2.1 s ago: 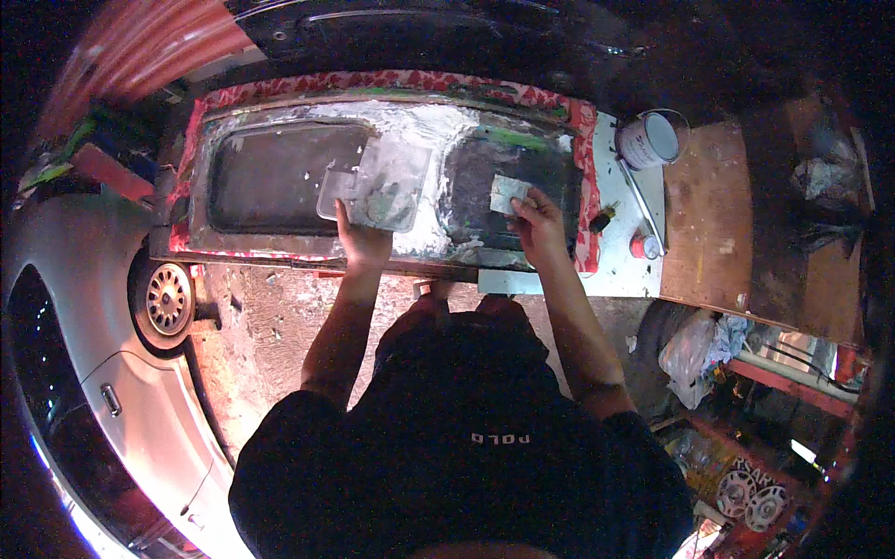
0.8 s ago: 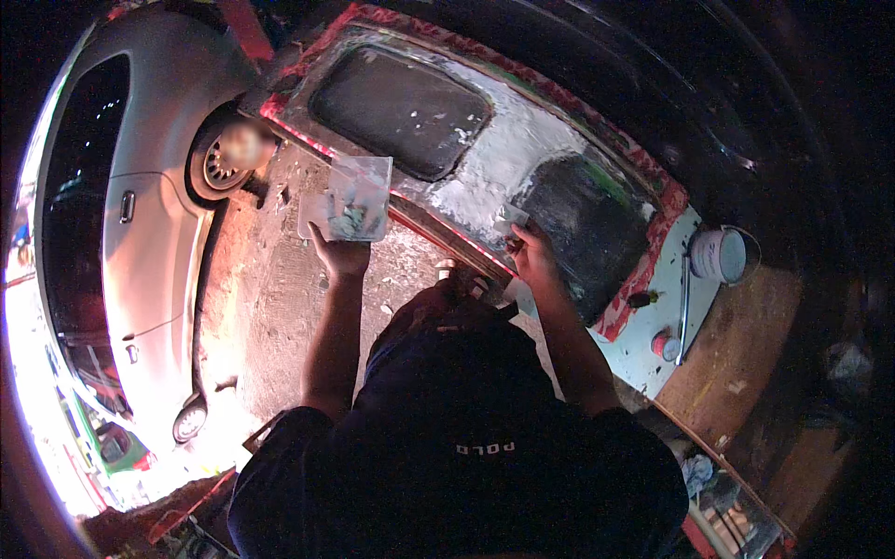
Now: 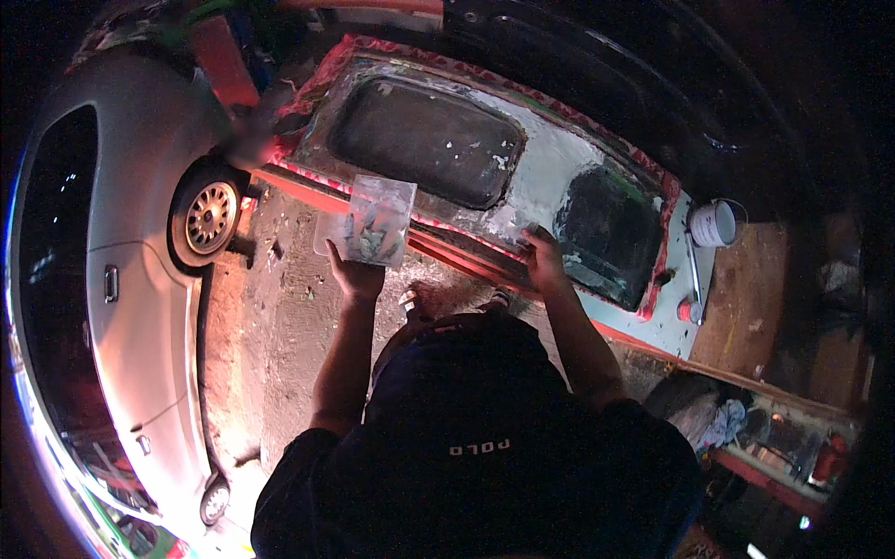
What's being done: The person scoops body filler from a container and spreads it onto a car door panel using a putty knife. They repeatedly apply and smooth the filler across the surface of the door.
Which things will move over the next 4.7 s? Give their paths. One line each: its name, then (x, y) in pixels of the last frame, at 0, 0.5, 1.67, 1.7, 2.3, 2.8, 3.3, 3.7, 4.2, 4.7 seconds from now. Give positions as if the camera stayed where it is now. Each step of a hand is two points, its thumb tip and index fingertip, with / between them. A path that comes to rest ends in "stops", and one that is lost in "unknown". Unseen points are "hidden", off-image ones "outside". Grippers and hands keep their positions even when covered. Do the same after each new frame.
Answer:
clear plastic filler tray with mixing sheet: (371, 224) (380, 210) (429, 211) (430, 211) (432, 193) (417, 168) (417, 147) stops
small flat putty knife: (524, 232) (529, 218) (535, 220) (536, 220) (550, 198) (547, 134) (538, 129) (533, 136) (535, 138) (553, 133)
left hand: (327, 241)/(356, 216) (334, 217)/(365, 200) (383, 215)/(418, 204) (385, 215)/(419, 205) (389, 194)/(423, 190) (374, 167)/(409, 160) (375, 139)/(406, 139) (372, 133)/(404, 137) stops
right hand: (525, 230)/(527, 226) (527, 216)/(530, 210) (540, 223)/(538, 220) (540, 224)/(539, 221) (550, 202)/(552, 197) (551, 138)/(555, 133) (539, 139)/(539, 125) (527, 144)/(531, 132) (532, 137)/(536, 131) (553, 138)/(558, 133)

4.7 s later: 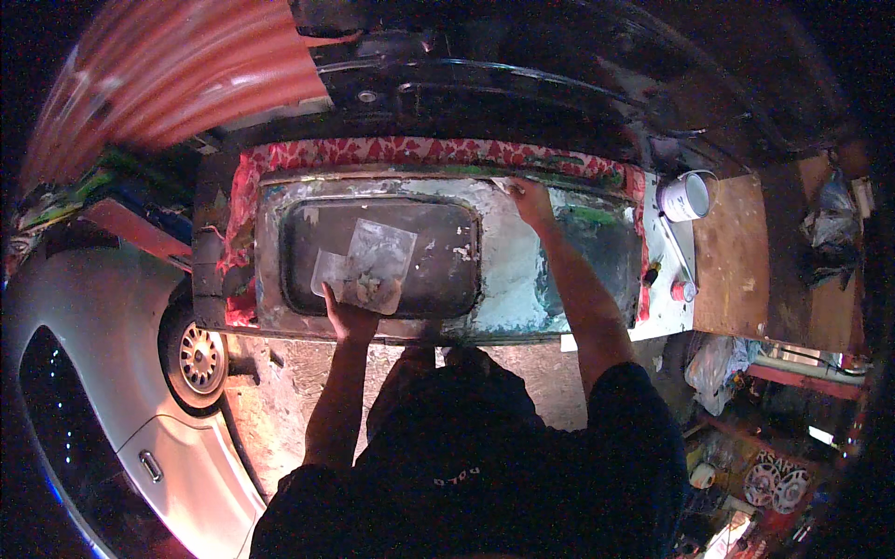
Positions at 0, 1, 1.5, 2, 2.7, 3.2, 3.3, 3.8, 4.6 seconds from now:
clear plastic filler tray with mixing sheet: (368, 267) (400, 279) (447, 255) (464, 246) (464, 244) (455, 234) (456, 235) (451, 242) (456, 256)
small flat putty knife: (503, 183) (509, 185) (510, 229) (518, 231) (523, 240) (523, 255) (537, 251) (548, 211) (500, 230)
left hand: (322, 283)/(351, 266) (356, 296)/(387, 271) (417, 276)/(437, 243) (427, 281)/(457, 228) (420, 284)/(450, 223) (411, 282)/(438, 225) (405, 283)/(431, 226) (410, 280)/(433, 225) (433, 257)/(465, 228)
right hand: (506, 190)/(509, 180) (511, 193)/(514, 184) (524, 248)/(519, 230) (529, 251)/(526, 232) (533, 261)/(532, 239) (537, 273)/(536, 253) (548, 270)/(550, 248) (566, 213)/(563, 186) (514, 238)/(500, 228)

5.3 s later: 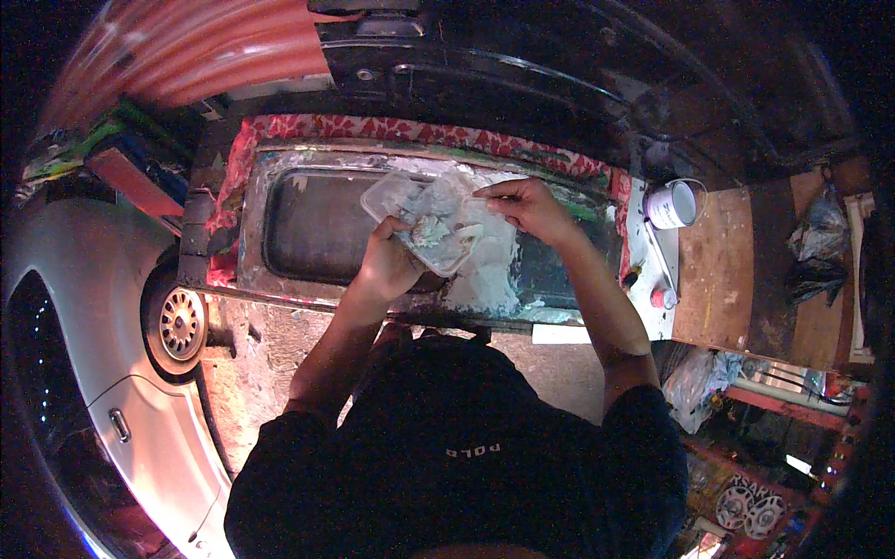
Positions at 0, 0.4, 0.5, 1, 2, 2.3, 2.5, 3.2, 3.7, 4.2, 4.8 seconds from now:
clear plastic filler tray with mixing sheet: (429, 218) (443, 230) (445, 230) (441, 231) (374, 236) stops
small flat putty knife: (473, 201) (454, 219) (453, 221) (456, 211) (499, 172) (491, 176) (497, 176) (501, 175) (480, 174) (484, 178) (497, 177)
left hand: (405, 220)/(441, 200) (420, 219)/(447, 207) (420, 219)/(447, 207) (416, 223)/(439, 204) (340, 250)/(362, 229) stops
right hand: (487, 209)/(476, 200) (471, 228)/(458, 220) (467, 230)/(454, 223) (476, 221)/(465, 212) (503, 174)/(507, 163) (494, 180)/(494, 172) (501, 180)/(503, 171) (500, 188)/(496, 176) (480, 188)/(477, 173) (491, 190)/(481, 181) (499, 185)/(495, 171)

